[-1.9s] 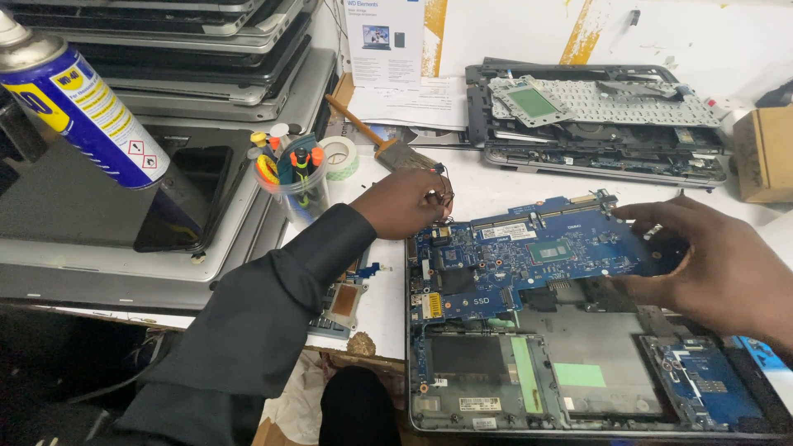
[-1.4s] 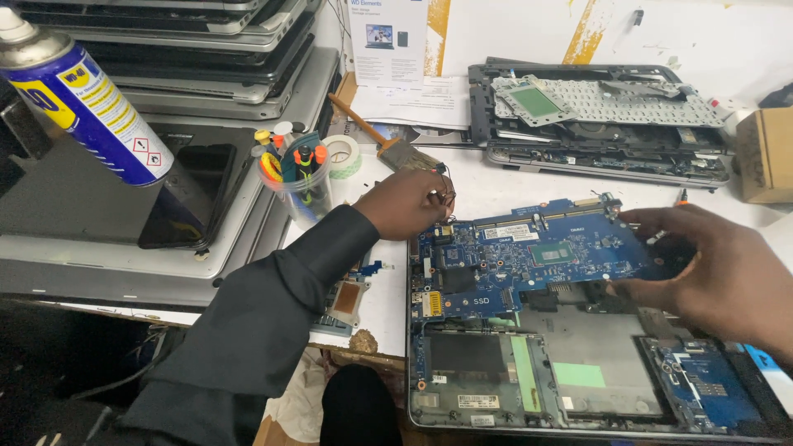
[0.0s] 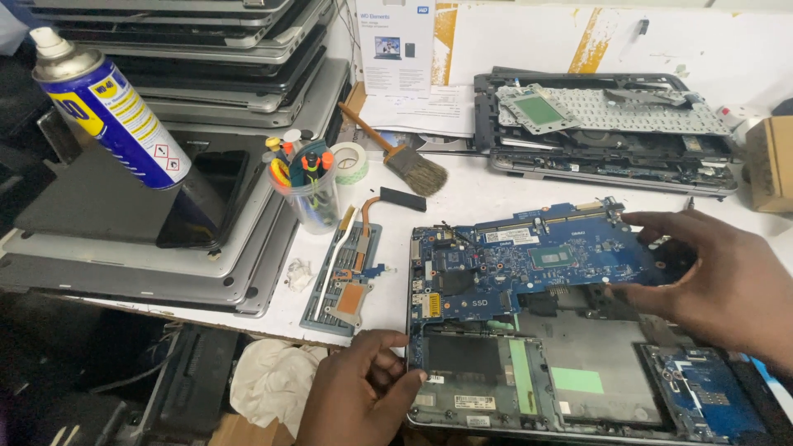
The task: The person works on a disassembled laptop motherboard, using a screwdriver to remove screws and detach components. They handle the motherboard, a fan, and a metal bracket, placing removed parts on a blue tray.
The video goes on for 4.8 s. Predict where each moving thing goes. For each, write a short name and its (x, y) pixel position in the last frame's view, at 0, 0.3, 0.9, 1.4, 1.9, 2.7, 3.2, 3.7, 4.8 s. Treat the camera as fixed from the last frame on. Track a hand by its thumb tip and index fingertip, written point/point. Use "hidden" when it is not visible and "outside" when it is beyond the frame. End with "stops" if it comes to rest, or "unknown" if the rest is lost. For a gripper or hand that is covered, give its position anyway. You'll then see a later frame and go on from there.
blue laptop motherboard: (530, 263) (530, 265) (525, 278) stops
left hand: (419, 372)/(409, 343) (419, 371)/(411, 332) (416, 368)/(408, 340) (448, 236)/(466, 233) (456, 219)/(460, 225) (459, 221)/(457, 230) (462, 223)/(461, 229) (459, 228)/(462, 228) (458, 238)/(468, 223)
right hand: (614, 291)/(628, 224) (615, 297)/(630, 234) (599, 316)/(618, 251) (598, 319)/(618, 261) (607, 318)/(619, 268) (586, 217)/(580, 220) (628, 209)/(616, 206) (640, 221)/(625, 212) (712, 217)/(689, 207)

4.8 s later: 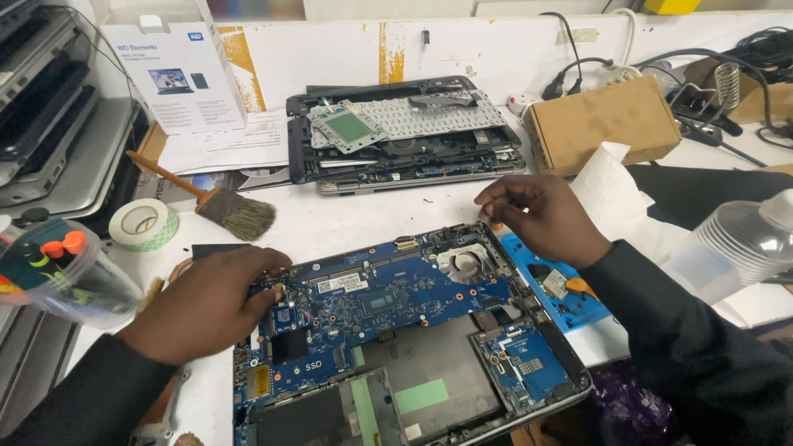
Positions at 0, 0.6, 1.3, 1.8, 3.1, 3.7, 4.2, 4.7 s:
blue laptop motherboard: (362, 310) (366, 309) (377, 304) (371, 305) stops
left hand: (273, 290)/(287, 267) outside/(219, 420) outside/(218, 429) outside/(238, 440) (211, 351)/(235, 287) (223, 334)/(246, 269) (214, 355)/(244, 300) (216, 322)/(228, 276)
right hand: (494, 208)/(477, 203) (467, 322)/(453, 292) (468, 322)/(453, 286) (464, 335)/(446, 302) (381, 355)/(356, 319) (393, 347)/(371, 318) (362, 358)/(349, 333) (271, 279)/(264, 284)

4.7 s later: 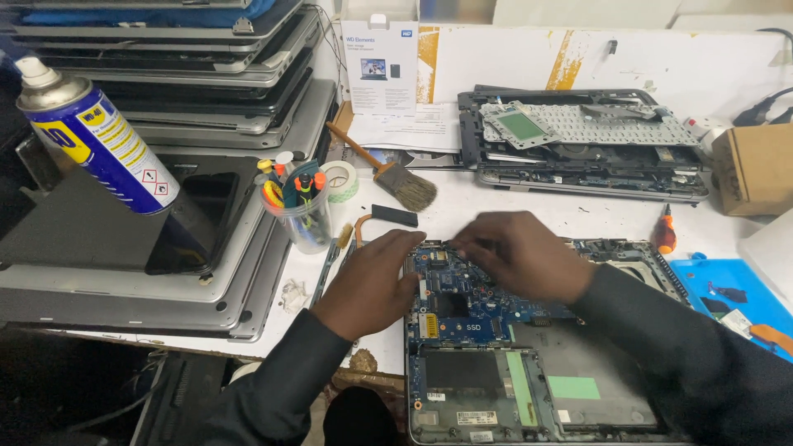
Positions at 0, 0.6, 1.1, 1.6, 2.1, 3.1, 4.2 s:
left hand: (409, 268)/(422, 234) (428, 280)/(427, 245) (425, 282)/(427, 253) (424, 280)/(431, 255) (426, 282)/(437, 254) (421, 350)/(431, 308) outside/(408, 387)
right hand: (463, 244)/(454, 247) (449, 249)/(442, 248) (444, 253)/(440, 251) (440, 252)/(439, 251) (438, 249)/(440, 252) (581, 381)/(553, 327) outside/(630, 420)

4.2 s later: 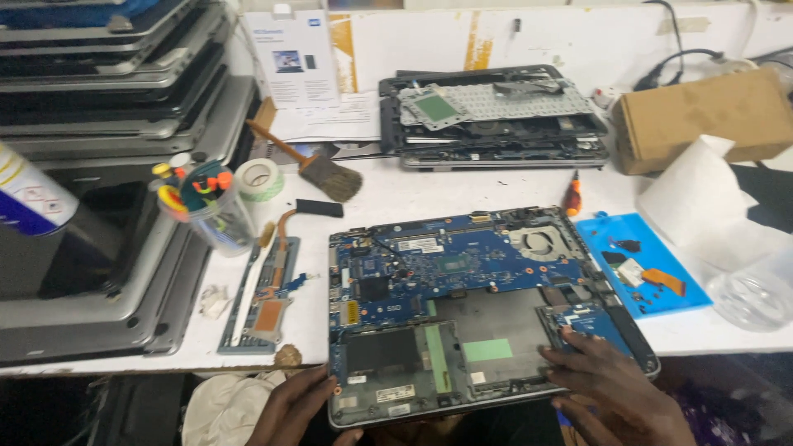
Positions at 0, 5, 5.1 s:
right hand: (559, 402)/(546, 372) (553, 416)/(543, 395) (555, 416)/(544, 399)

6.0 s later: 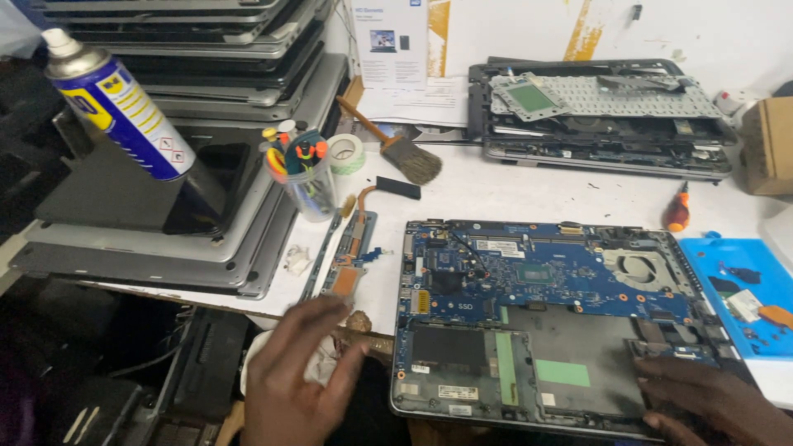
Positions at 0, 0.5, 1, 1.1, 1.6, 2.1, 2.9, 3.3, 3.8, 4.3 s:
small blue circuit board with ribbon cable: (373, 254) (373, 254) (366, 257) (371, 254) (368, 255) (373, 245) (581, 302) (646, 259) (635, 229) (647, 228)
left hand: (364, 345)/(349, 305) (328, 275)/(333, 246) (347, 267)/(346, 266) (352, 261)/(352, 264) (371, 265)/(365, 256) (377, 255)/(369, 245) (583, 317)/(585, 323) (644, 271)/(657, 273) (592, 213)/(606, 205) (592, 218)/(601, 222)
right hand: (650, 419)/(636, 387) (642, 416)/(630, 368) (634, 427)/(624, 379) (637, 430)/(632, 388) (639, 420)/(630, 388) (640, 423)/(632, 388) (607, 359)/(597, 290) (655, 268)/(652, 294) (675, 241)/(646, 224) (686, 238)/(670, 218)

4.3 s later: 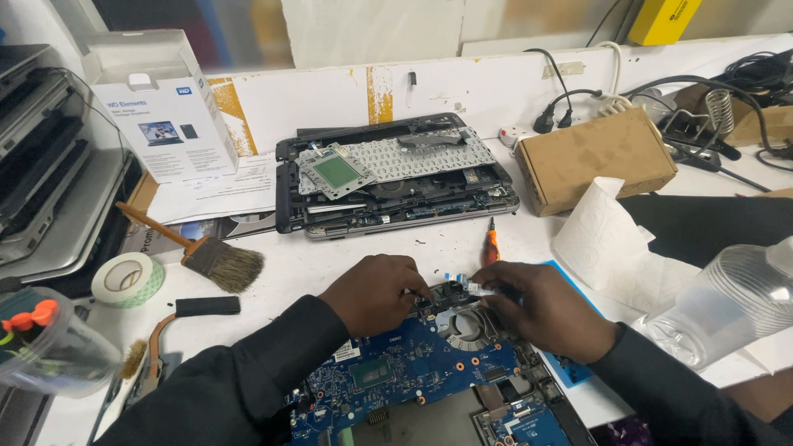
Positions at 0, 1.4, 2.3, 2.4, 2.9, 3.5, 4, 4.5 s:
small blue circuit board with ribbon cable: (466, 285) (439, 293) (439, 294) (438, 294) (439, 295) (440, 297) (445, 299) (460, 295)
left hand: (413, 294)/(424, 292) (409, 295)/(425, 283) (409, 295)/(425, 285) (411, 295)/(427, 286) (410, 295)/(423, 288) (413, 295)/(419, 296) (428, 300)/(436, 288) (434, 303)/(433, 291)
right hand: (491, 297)/(475, 279) (470, 296)/(459, 287) (463, 293)/(455, 288) (462, 292)/(452, 287) (462, 291)/(452, 285) (461, 293)/(451, 288) (477, 306)/(463, 299) (489, 298)/(488, 286)

